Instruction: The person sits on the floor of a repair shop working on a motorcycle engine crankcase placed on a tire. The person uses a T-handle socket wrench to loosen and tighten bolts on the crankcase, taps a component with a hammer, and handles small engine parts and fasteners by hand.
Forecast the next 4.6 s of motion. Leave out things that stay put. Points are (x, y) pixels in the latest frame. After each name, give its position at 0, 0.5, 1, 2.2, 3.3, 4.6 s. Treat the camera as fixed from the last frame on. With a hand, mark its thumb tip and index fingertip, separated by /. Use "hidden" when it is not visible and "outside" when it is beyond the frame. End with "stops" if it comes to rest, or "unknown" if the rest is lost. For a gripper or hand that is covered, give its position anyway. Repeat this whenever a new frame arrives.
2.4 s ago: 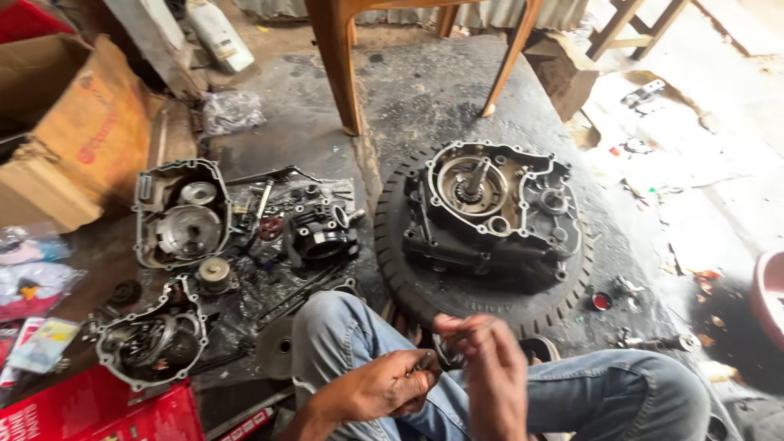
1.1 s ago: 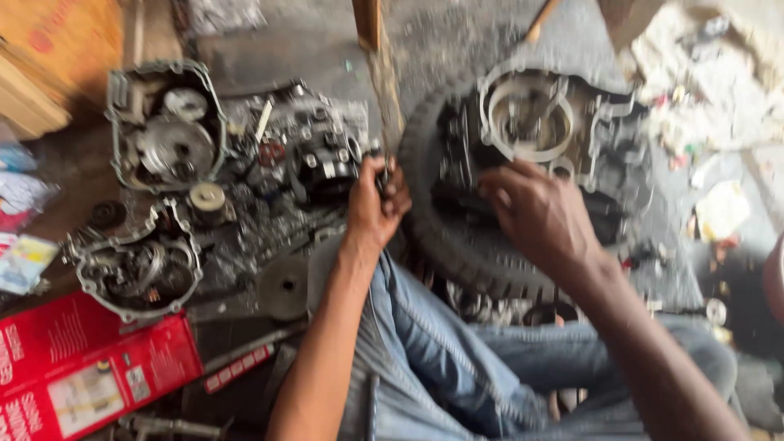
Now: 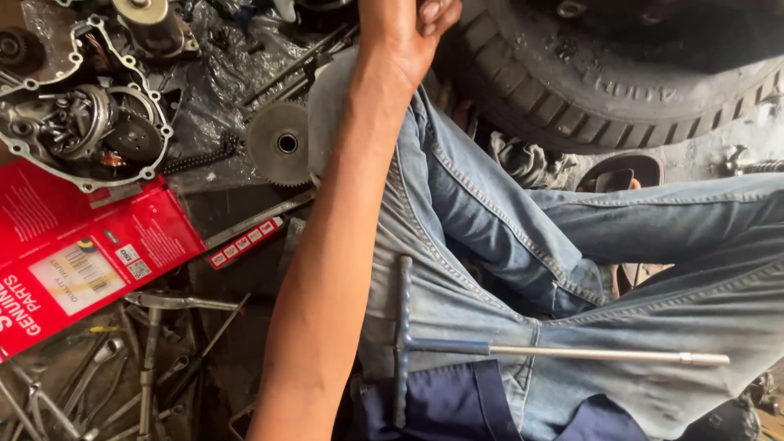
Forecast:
bunch of metal bolts: hidden (430, 8) outside (527, 47) (526, 48) (533, 135)

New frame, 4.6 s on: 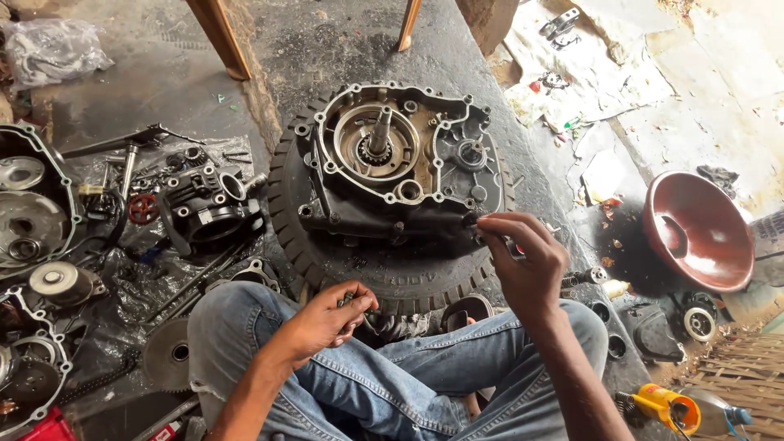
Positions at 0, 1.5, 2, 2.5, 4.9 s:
single steel bolt: hidden (524, 204) (498, 167) hidden hidden
left hand: (367, 300)/(374, 311) (427, 321)/(437, 335) unknown
right hand: (484, 230)/(486, 221) (541, 234)/(538, 209) (513, 166)/(505, 161) (526, 202)/(513, 182) (479, 196)/(486, 174)

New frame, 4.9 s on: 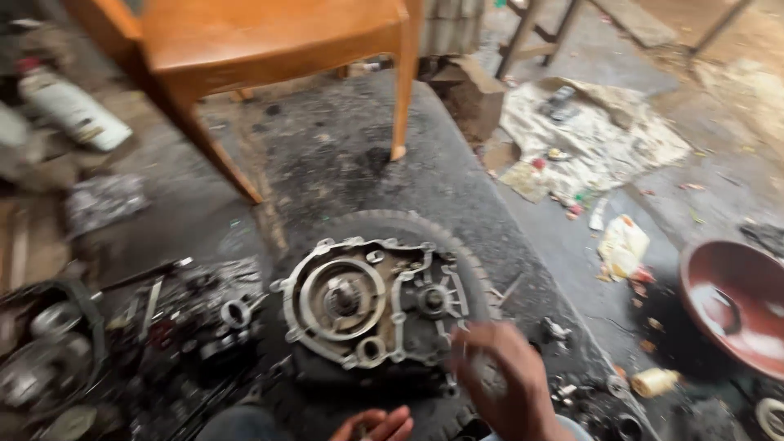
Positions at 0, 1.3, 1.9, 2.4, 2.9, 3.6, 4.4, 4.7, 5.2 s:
motorcycle engine crankcase: (370, 316) (370, 316) (370, 316) (370, 316) (370, 316) (378, 309) (372, 327) (360, 333) (373, 334)
bunch of metal bolts: hidden (429, 436) (433, 440) outside (489, 376) (519, 354) hidden hidden hidden
left hand: (360, 420)/(377, 412) (268, 322)/(271, 311) (272, 310)/(275, 309) (286, 318)/(287, 310) (278, 318)/(277, 295) (396, 250)/(397, 260) (401, 273)/(407, 268) (399, 246)/(405, 267) (408, 253)/(408, 263)
right hand: (457, 359)/(460, 338) outside/(424, 416) outside/(431, 421) outside/(431, 424) (492, 395)/(492, 354) (521, 364)/(522, 333) (464, 273)/(465, 254) (438, 287)/(432, 266) (435, 294)/(420, 267)

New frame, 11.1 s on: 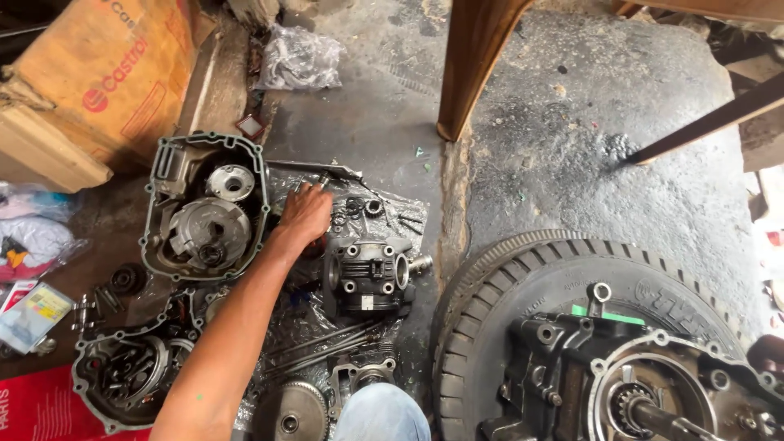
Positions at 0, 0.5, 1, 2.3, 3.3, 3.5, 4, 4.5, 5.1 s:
left hand: (320, 209)/(324, 201) (417, 226)/(420, 226) (522, 225)/(531, 219) outside (754, 339)/(726, 339) (746, 332)/(725, 333) (723, 351)/(714, 338) (704, 349)/(704, 345) (665, 341)/(672, 342)

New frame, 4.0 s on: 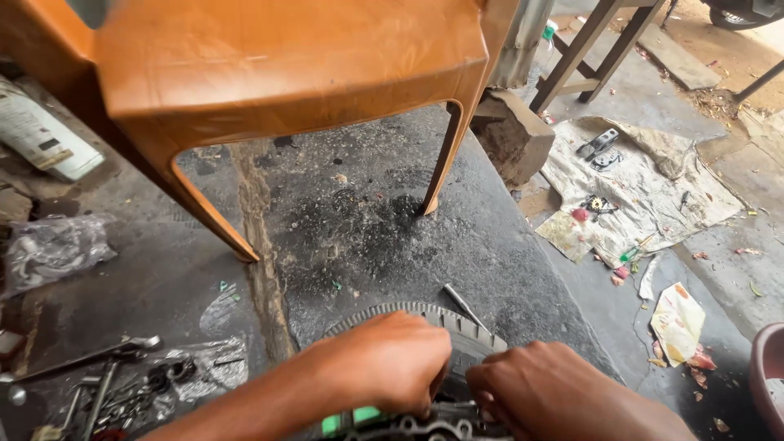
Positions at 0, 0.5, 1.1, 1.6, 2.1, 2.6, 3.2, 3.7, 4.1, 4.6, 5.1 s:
motorcycle engine crankcase: (410, 429) (410, 429) (410, 429) (410, 429) outside outside outside outside hidden outside hidden
left hand: (419, 401)/(419, 387) (423, 397)/(428, 389) (408, 397)/(422, 391) (364, 370)/(385, 360) (416, 378)/(391, 354) (476, 411)/(448, 375) unknown
right hand: (493, 402)/(492, 396) (489, 420)/(485, 411) outside outside outside outside outside outside outside outside outside

